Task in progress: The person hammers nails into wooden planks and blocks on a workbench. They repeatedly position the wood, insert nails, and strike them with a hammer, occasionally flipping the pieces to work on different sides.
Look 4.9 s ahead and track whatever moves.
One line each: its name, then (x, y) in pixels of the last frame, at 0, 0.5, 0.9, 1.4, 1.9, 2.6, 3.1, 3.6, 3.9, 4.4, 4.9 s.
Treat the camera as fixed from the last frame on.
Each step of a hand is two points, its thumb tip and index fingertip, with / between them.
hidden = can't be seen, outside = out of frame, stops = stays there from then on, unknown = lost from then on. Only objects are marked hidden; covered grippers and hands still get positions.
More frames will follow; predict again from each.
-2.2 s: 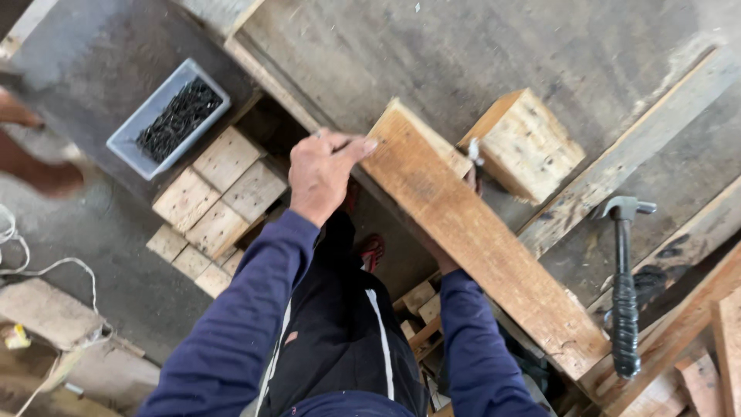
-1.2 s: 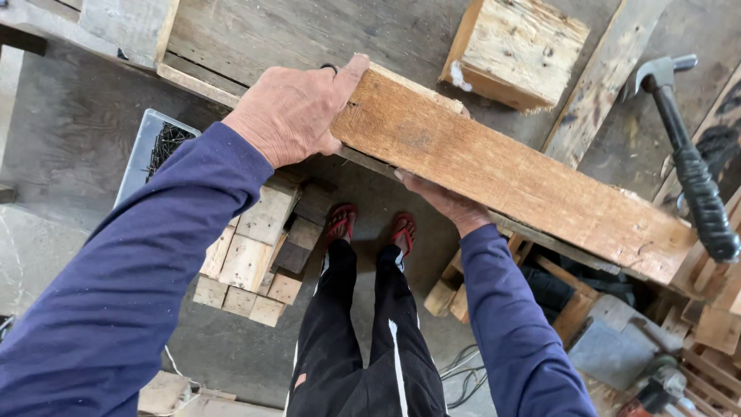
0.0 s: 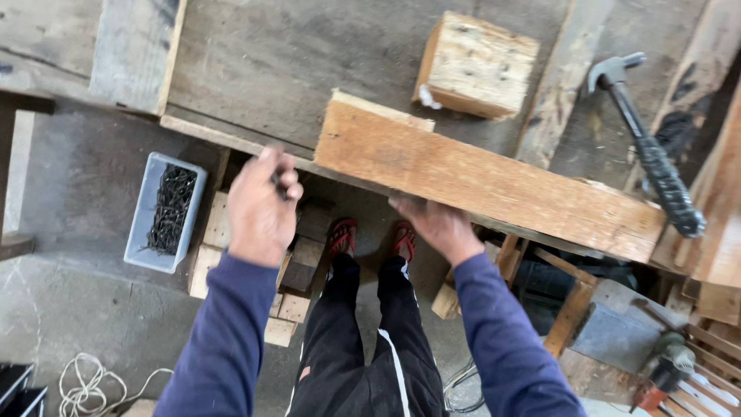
claw hammer with black grip: (643, 139) (643, 139) (630, 127) (527, 245) (483, 220) (468, 229) (478, 269) (455, 251) (482, 270) (520, 246) (516, 168)
handful of dark nails: (280, 183) (437, 233) (458, 181) (336, 146) hidden hidden hidden hidden hidden hidden hidden
dark nail: hidden hidden hidden (353, 137) (363, 112) (408, 142) (401, 161) (403, 161) (409, 157) stops
left hand: (276, 157)/(282, 153) (421, 212)/(429, 206) (443, 167)/(441, 170) (335, 117)/(337, 126) (367, 121)/(369, 114) (411, 154)/(412, 142) (399, 169)/(412, 156) (404, 169)/(413, 157) (373, 88)/(380, 73) (341, 82)/(336, 64) (340, 77)/(330, 64)
right hand: (433, 176)/(415, 162) (619, 178)/(651, 149) (625, 149)/(648, 148) (513, 293)/(506, 281) (477, 270)/(479, 274) (461, 264)/(461, 269) (465, 302)/(457, 297) (455, 294)/(455, 301) (475, 310)/(467, 313) (501, 297)/(490, 289) (514, 208)/(495, 228)

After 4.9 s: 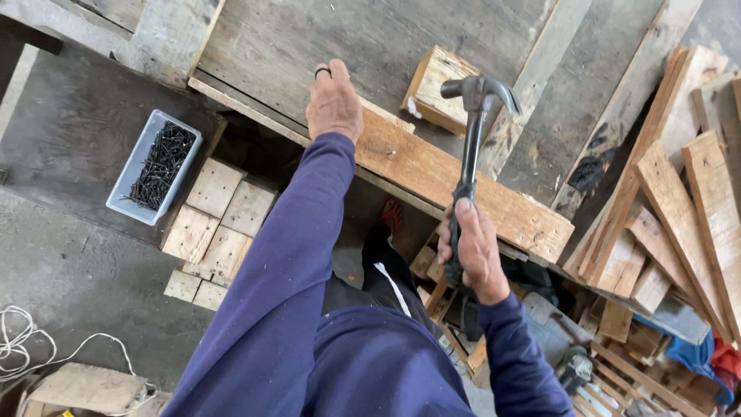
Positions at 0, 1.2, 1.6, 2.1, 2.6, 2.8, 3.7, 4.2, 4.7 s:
claw hammer with black grip: (468, 174) (657, 256) (474, 192) (422, 214) (452, 194) (441, 170) (451, 168) (452, 163) (478, 128)
dark nail: hidden hidden hidden hidden hidden hidden (329, 118) (346, 102) (353, 101)
left hand: (346, 80)/(340, 68) (348, 78)/(344, 70) (349, 78)/(344, 68) (350, 73)/(345, 65) (302, 53)/(299, 61) (297, 99)/(303, 90) (326, 124)/(339, 124) (350, 103)/(341, 98) (318, 99)/(306, 91)
right hand: (463, 203)/(447, 218) (609, 298)/(558, 254) (471, 236)/(454, 242) (423, 246)/(421, 254) (452, 231)/(448, 240) (449, 204)/(448, 212) (464, 196)/(463, 209) (463, 195)/(458, 195) (488, 168)/(471, 168)

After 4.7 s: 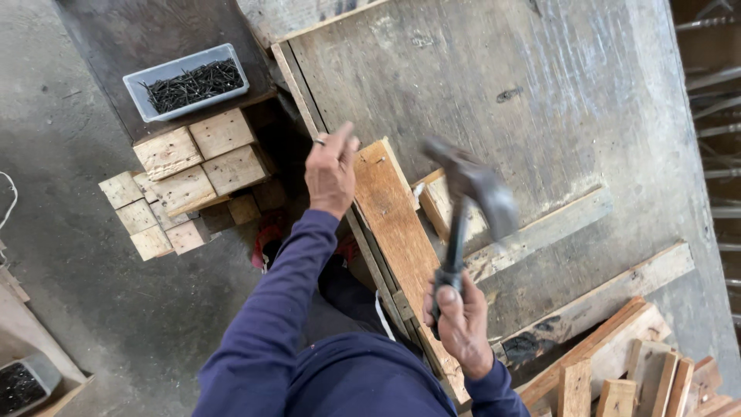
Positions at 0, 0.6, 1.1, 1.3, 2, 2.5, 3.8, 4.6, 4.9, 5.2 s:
long orange-brown wooden plank: (411, 264) (411, 264) (411, 264) (411, 264) (411, 264) (411, 264) (475, 103) (474, 103) (479, 107) (474, 109)
claw hammer with black grip: (455, 249) (644, 358) (687, 360) (433, 233) (451, 236) (530, 303) (527, 315) stops
pale wooden block with white tuft: (447, 206) (447, 206) (447, 206) (447, 206) (447, 206) (447, 206) (447, 186) (460, 139) (483, 97) (486, 97)
pale wooden block: (401, 171) (401, 171) (401, 171) (401, 171) (401, 171) (401, 171) (417, 19) (418, 21) (423, 29) (418, 30)
left hand: (356, 138)/(352, 126) (334, 123)/(322, 120) (328, 122)/(322, 122) (323, 120)/(317, 120) (324, 119)/(320, 119) (412, 199)/(406, 191) (441, 138)/(458, 70) (430, 124)/(449, 69) (435, 132)/(466, 67) (445, 138)/(476, 80)
right hand: (444, 286)/(432, 277) (514, 327)/(490, 273) (593, 349)/(563, 290) (429, 244)/(432, 255) (435, 255)/(435, 263) (512, 320)/(528, 327) (426, 218)/(491, 201) (458, 153)/(476, 131) stops

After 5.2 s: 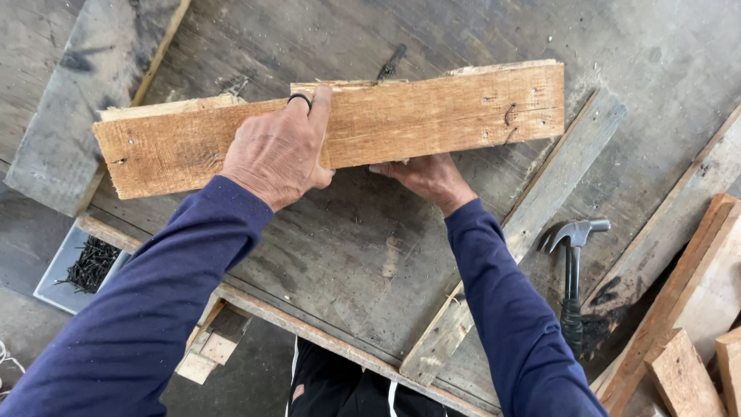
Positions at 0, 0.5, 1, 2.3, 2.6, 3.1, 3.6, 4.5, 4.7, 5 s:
pale wooden block with white tuft: (353, 86) (353, 85) (353, 86) (376, 156) (379, 157) (377, 158) (393, 159) (393, 159) (391, 158) (348, 84)
left hand: (335, 173)/(320, 81) (331, 178)/(317, 85) (333, 180)/(316, 85) (356, 161)/(350, 74) (357, 161)/(341, 82) (335, 188)/(324, 80) (341, 182)/(326, 72) (343, 178)/(325, 75) (343, 181)/(329, 73) (325, 92)/(306, 57)
right hand: (373, 169)/(381, 124) (424, 119)/(386, 117) (386, 187)/(409, 138) (271, 200)/(278, 162) (266, 195)/(278, 155) (292, 216)/(302, 189) (395, 162)/(408, 142) (392, 177)/(410, 146) (392, 176)/(410, 146) (374, 210)/(390, 173)

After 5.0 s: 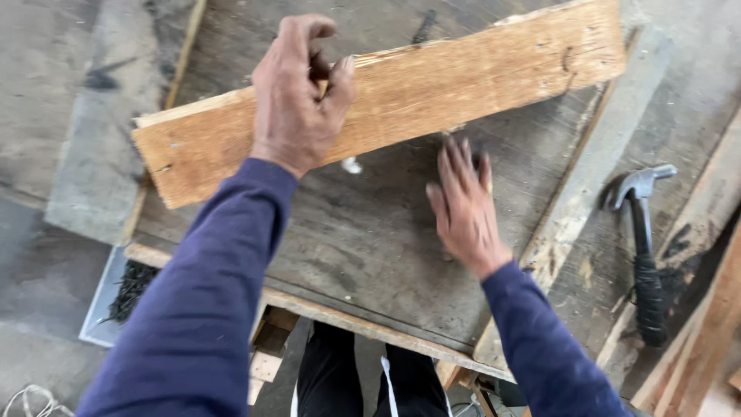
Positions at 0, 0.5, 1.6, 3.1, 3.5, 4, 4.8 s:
pale wooden block with white tuft: (394, 52) (384, 51) (404, 47) (402, 47) (398, 49) (404, 47) (409, 47)
handful of dark nails: (321, 79) (339, 72) hidden hidden hidden hidden hidden
left hand: (369, 66)/(347, 28) (362, 57)/(350, 47) (393, 161)/(360, 42) (373, 158)/(342, 56) (372, 161)/(341, 55) (370, 161)/(340, 57) (375, 165)/(342, 58)
right hand: (422, 191)/(433, 150) (315, 198)/(321, 155) (431, 164)/(479, 103) (411, 149)/(416, 105) (422, 141)/(399, 123) (417, 151)/(419, 111) (418, 147)/(420, 107)

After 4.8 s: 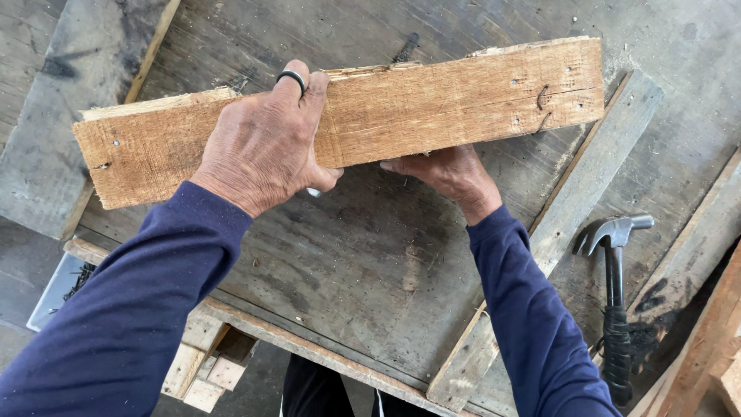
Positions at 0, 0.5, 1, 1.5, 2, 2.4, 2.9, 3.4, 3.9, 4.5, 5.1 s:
long orange-brown wooden plank: (345, 120) (346, 121) (346, 121) (346, 121) (346, 121) (346, 121) (346, 121) (346, 121) (346, 121) (328, 118) (326, 116)
claw hammer with black grip: (616, 303) (616, 303) (593, 320) (436, 323) (423, 330) (457, 318) (464, 280) (470, 268) (655, 286) hidden hidden
pale wooden block with white tuft: (368, 70) (365, 36) stops
handful of dark nails: hidden (338, 227) (385, 262) (363, 261) (359, 271) hidden hidden hidden (374, 82) (329, 55) (324, 54)
dark nail: hidden hidden hidden hidden (370, 244) (394, 125) (413, 128) stops
left hand: (340, 184)/(312, 72) (315, 188)/(336, 192) (374, 231)/(383, 216) (363, 219)/(368, 215) (370, 237)/(387, 241) (397, 145)/(398, 131) (424, 139)/(424, 128) (420, 149)/(417, 140) (366, 77)/(393, 41) (337, 42)/(342, 24) (333, 23)/(332, 18)
right hand: (389, 170)/(397, 129) (566, 290)/(609, 261) (563, 337)/(567, 342) (423, 348)/(423, 349) (411, 345)/(408, 353) (436, 341)/(431, 344) (438, 321)/(431, 322) (444, 311)/(440, 314) (571, 370)/(528, 344) outside outside

